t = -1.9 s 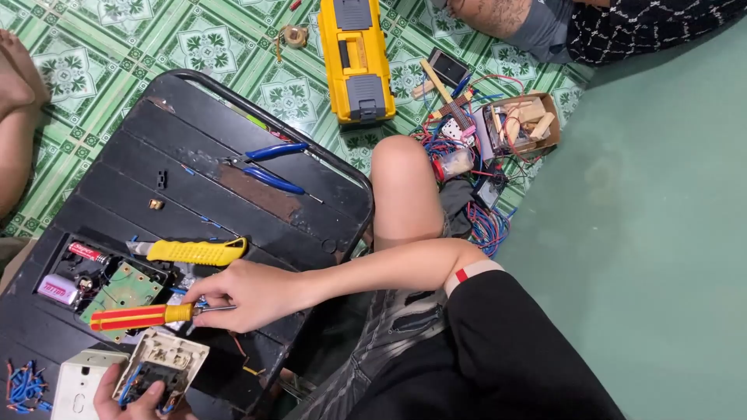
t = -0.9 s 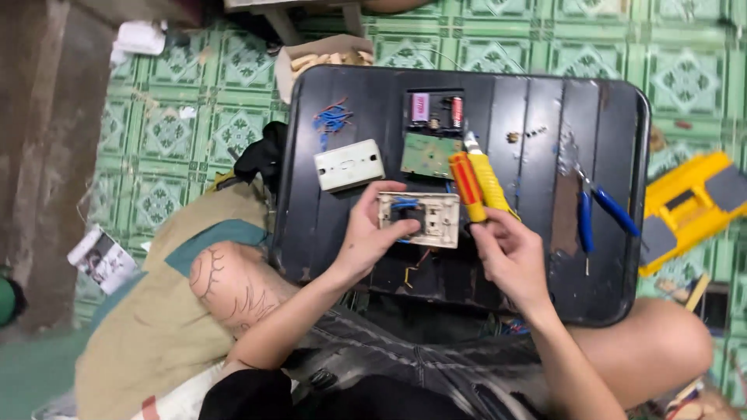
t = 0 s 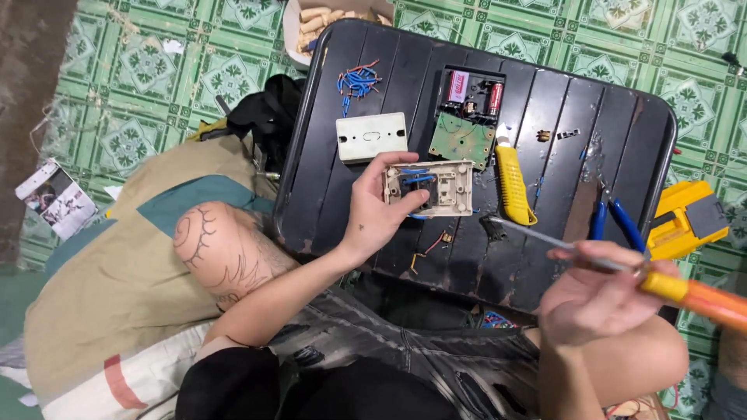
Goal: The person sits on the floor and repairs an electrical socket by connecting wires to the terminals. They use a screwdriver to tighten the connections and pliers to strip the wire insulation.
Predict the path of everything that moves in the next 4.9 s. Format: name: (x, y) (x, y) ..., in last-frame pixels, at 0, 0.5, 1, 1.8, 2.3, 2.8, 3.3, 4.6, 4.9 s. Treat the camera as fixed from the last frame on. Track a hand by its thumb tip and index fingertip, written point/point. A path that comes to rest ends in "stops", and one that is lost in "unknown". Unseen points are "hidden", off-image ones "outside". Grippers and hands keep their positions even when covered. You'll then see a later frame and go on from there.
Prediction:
red and yellow screwdriver: (661, 285) (583, 314) (561, 315) (560, 218) (559, 214) (602, 229) (648, 249) (598, 272) (603, 256)
cream electrical socket with blue wires: (428, 189) (441, 202) (441, 208) (420, 184) (424, 187) (434, 219) (471, 286) (472, 264) (466, 263)
left hand: (425, 190)/(417, 159) (437, 208)/(432, 175) (441, 216)/(434, 177) (417, 186)/(408, 150) (421, 189)/(413, 155) (429, 219)/(433, 181) (463, 293)/(475, 264) (468, 266)/(481, 204) (463, 275)/(472, 201)
right hand: (626, 269)/(658, 255) (552, 290)/(572, 297) (531, 296)/(553, 294) (525, 221)/(544, 209) (528, 215)/(546, 203) (568, 222)/(587, 220) (610, 239)/(632, 239) (564, 243)/(594, 257) (564, 231)/(589, 240)

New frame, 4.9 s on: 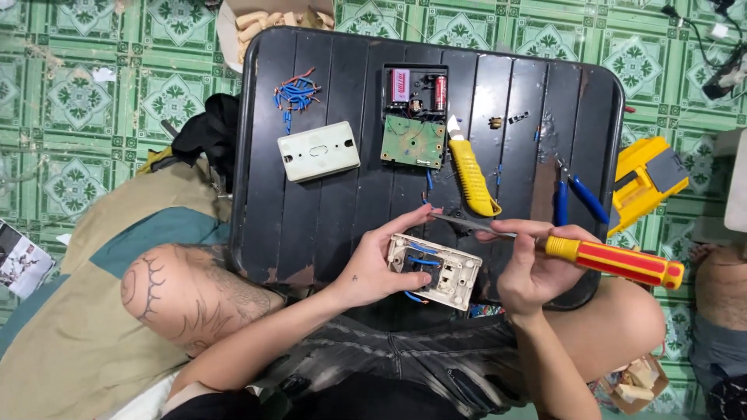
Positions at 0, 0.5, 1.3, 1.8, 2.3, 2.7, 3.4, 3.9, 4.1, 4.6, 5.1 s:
red and yellow screwdriver: (563, 249) (529, 276) (616, 264) (563, 323) (541, 334) (513, 329) (510, 268) (486, 265) (491, 277) (486, 266) (480, 261)
cream electrical socket with blue wires: (433, 271) (422, 261) (402, 223) (401, 209) (406, 215) (407, 215) (417, 246) (419, 248) (418, 250) (417, 249) (407, 243)
left hand: (432, 283)/(430, 204) (420, 266)/(415, 193) (406, 232)/(393, 190) (407, 223)/(396, 198) (409, 231)/(401, 211) (413, 232)/(408, 211) (419, 254)/(421, 222) (423, 256)/(425, 224) (423, 257)/(426, 226) (423, 258)/(424, 226) (417, 258)/(424, 235)
right hand: (522, 228)/(547, 233) (492, 253)/(521, 258) (587, 248)/(598, 245) (553, 320)/(536, 315) (500, 308)/(479, 279) (481, 302)/(508, 310) (458, 250)/(464, 243) (457, 267)/(461, 243) (457, 265)/(465, 245) (460, 273)/(461, 242) (479, 266)/(467, 246)

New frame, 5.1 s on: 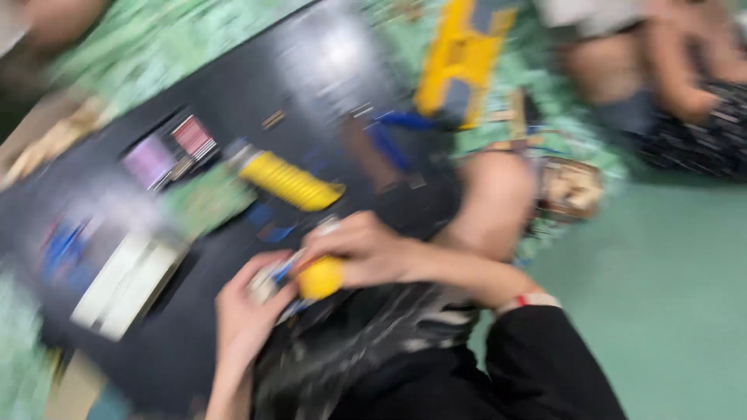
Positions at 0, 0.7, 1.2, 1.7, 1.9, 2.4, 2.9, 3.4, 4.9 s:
red and yellow screwdriver: (315, 273) (300, 277) (417, 201) (373, 161) (358, 173) (335, 201) (328, 205) (328, 204) (356, 182)
cream electrical socket with blue wires: (280, 280) (277, 276) (299, 276) (166, 291) (167, 290) (196, 284) (209, 284) (210, 280) (223, 270)
left hand: (299, 284)/(291, 259) (307, 254)/(303, 234) (301, 283)/(282, 252) (165, 290)/(121, 278) (174, 287)/(125, 276) (202, 284)/(152, 264) (216, 284)/(169, 261) (223, 287)/(186, 255) (232, 274)/(207, 252)
right hand: (314, 280)/(296, 268) (308, 272)/(303, 270) (346, 220)/(353, 241) (335, 178)/(343, 166) (318, 187)/(328, 177) (296, 202)/(301, 195) (290, 205)/(292, 201) (289, 203)/(287, 203) (317, 180)/(319, 175)

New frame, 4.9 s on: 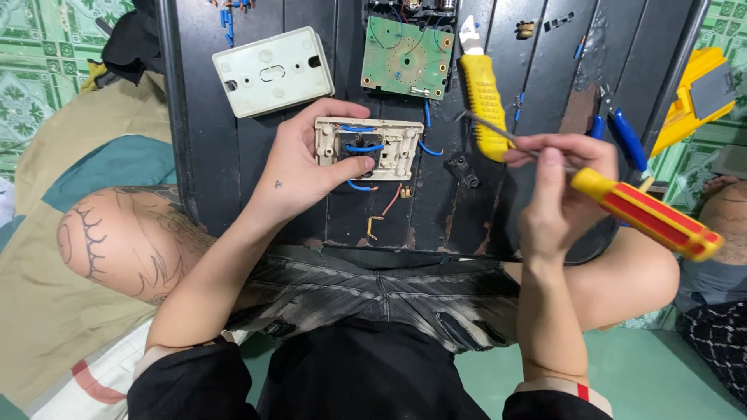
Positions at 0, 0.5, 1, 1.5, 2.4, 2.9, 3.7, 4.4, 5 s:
red and yellow screwdriver: (595, 187) (622, 199) (540, 188) (545, 186) (577, 197) (568, 185) (587, 200) (602, 193) (608, 220)
cream electrical socket with blue wires: (368, 149) (367, 150) (369, 152) (371, 154) (410, 200) (371, 162) (365, 161) (361, 143) (401, 155)
left hand: (373, 161)/(368, 119) (373, 160)/(368, 118) (376, 161)/(370, 123) (379, 162)/(373, 124) (400, 213)/(421, 163) (381, 170)/(380, 131) (382, 181)/(380, 129) (383, 156)/(385, 130) (431, 195)/(438, 160)
right hand: (553, 149)/(556, 145) (576, 158)/(581, 156) (497, 152)/(497, 153) (501, 150)/(499, 155) (522, 180)/(534, 169) (529, 147)/(534, 143) (545, 155)/(545, 153) (550, 175)/(567, 172) (550, 206)/(561, 201)

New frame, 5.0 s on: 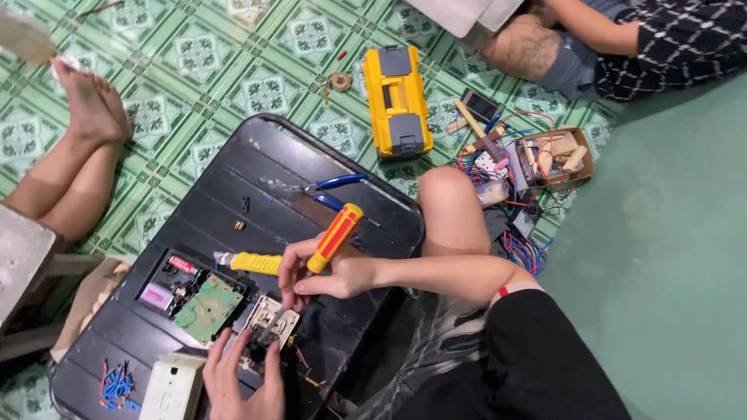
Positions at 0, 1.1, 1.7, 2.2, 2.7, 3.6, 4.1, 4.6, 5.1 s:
red and yellow screwdriver: (323, 254) (322, 268) (317, 274) (319, 285) (325, 317) (322, 319) (323, 311) (323, 291) (336, 256)
left hand: (276, 341)/(248, 332) (276, 350)/(264, 352) (282, 356)/(273, 359) (277, 366)/(267, 366) (274, 372)/(269, 363) (248, 376)/(253, 365) (254, 373)/(250, 370) (265, 356)/(251, 365) (281, 364)/(226, 342)
right hand: (291, 291)/(285, 287) (292, 305)/(287, 304) (293, 310)/(286, 310) (291, 321)/(285, 321) (297, 347)/(278, 343) (292, 340)/(286, 337) (294, 334)/(281, 327) (292, 319)/(276, 306) (301, 280)/(287, 264)

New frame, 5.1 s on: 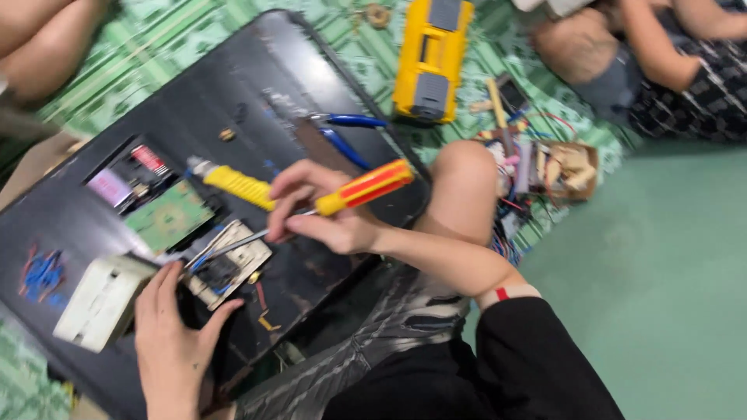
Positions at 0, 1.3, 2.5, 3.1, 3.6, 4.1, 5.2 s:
red and yellow screwdriver: (331, 204) (346, 184) (283, 269) (368, 301) (368, 307) (350, 288) (322, 181)
cream electrical socket with blue wires: (225, 264) (210, 267) (219, 300) (234, 309) (236, 306) (227, 304) (201, 284)
left hand: (235, 302)/(178, 264) (235, 299)/(171, 259) (233, 321)/(192, 291) (241, 318)/(209, 306) (246, 309)/(219, 304) (247, 313)/(199, 304) (221, 302)/(152, 283)
right hand: (284, 220)/(273, 197) (304, 204)/(290, 175) (344, 229)/(324, 234) (326, 314)/(327, 307) (332, 321)/(335, 316) (313, 295)/(310, 285) (292, 198)/(280, 175)

